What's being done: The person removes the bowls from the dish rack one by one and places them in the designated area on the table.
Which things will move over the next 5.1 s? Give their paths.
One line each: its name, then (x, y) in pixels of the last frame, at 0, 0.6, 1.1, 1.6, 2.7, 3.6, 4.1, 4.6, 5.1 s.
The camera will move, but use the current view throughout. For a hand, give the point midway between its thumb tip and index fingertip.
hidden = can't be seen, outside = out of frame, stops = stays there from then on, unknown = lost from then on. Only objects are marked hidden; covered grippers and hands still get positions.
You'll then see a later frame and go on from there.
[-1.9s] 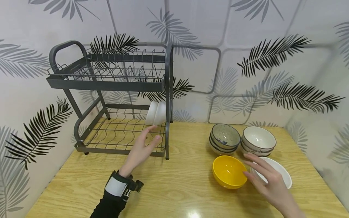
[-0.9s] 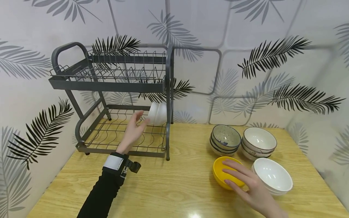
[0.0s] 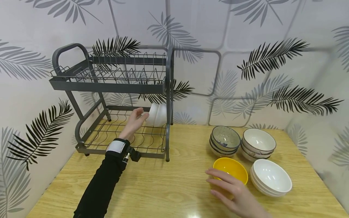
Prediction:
white bowl: (153, 114) (153, 115) (153, 115) (151, 115) (145, 114) (162, 126) (181, 140) (188, 150) (190, 158)
left hand: (148, 111) (153, 112) (154, 114) (150, 114) (143, 118) (156, 131) (170, 144) (176, 153) (178, 158)
right hand: (207, 180) (205, 180) (205, 180) (206, 179) (205, 165) (204, 157) (209, 147) (206, 150) (205, 153)

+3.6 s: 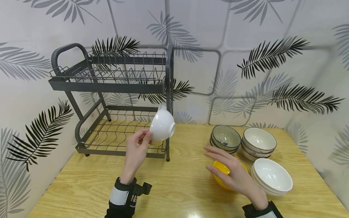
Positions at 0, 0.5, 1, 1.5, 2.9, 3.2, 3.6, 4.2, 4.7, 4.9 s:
white bowl: (162, 125) (182, 140) (188, 150) (191, 157) (215, 161) (224, 161) (232, 161) (237, 162) stops
left hand: (156, 131) (170, 144) (176, 152) (178, 157) (177, 149) (174, 148) stops
right hand: (204, 156) (209, 147) (207, 150) (206, 153) (222, 171) (230, 171) (237, 170) (242, 172) stops

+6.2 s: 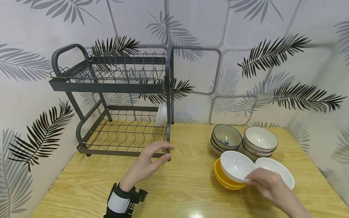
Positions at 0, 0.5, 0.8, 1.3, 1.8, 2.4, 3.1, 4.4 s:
left hand: (173, 149) (173, 149) (173, 149) (174, 149) (173, 150) (174, 150) (172, 150) (157, 120)
right hand: (241, 177) (237, 178) (237, 179) (236, 179) (234, 178) (238, 177) (237, 174) (224, 166)

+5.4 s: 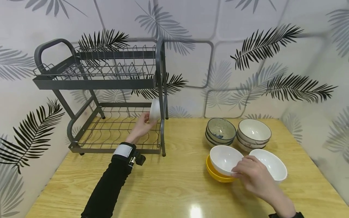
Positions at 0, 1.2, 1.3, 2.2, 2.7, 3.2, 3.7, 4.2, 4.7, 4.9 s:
white bowl: (227, 160) (270, 162) stops
white bowl: (155, 110) (156, 109) (156, 109) (155, 110) (153, 110) (151, 108) (146, 107) (157, 123) (195, 153) (197, 155)
left hand: (155, 116) (157, 117) (157, 117) (154, 116) (152, 116) (150, 112) (144, 112) (155, 129) (188, 160) (190, 163)
right hand: (228, 167) (264, 173) (262, 172) (238, 164) (237, 165) (238, 166) (233, 165) (221, 159) (200, 159) (204, 167)

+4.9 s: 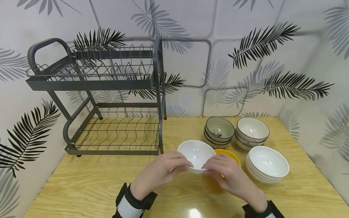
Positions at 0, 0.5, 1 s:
white bowl: (196, 156) (236, 148) (266, 151)
left hand: (189, 163) (183, 151) (173, 146)
right hand: (203, 166) (237, 160) (262, 162)

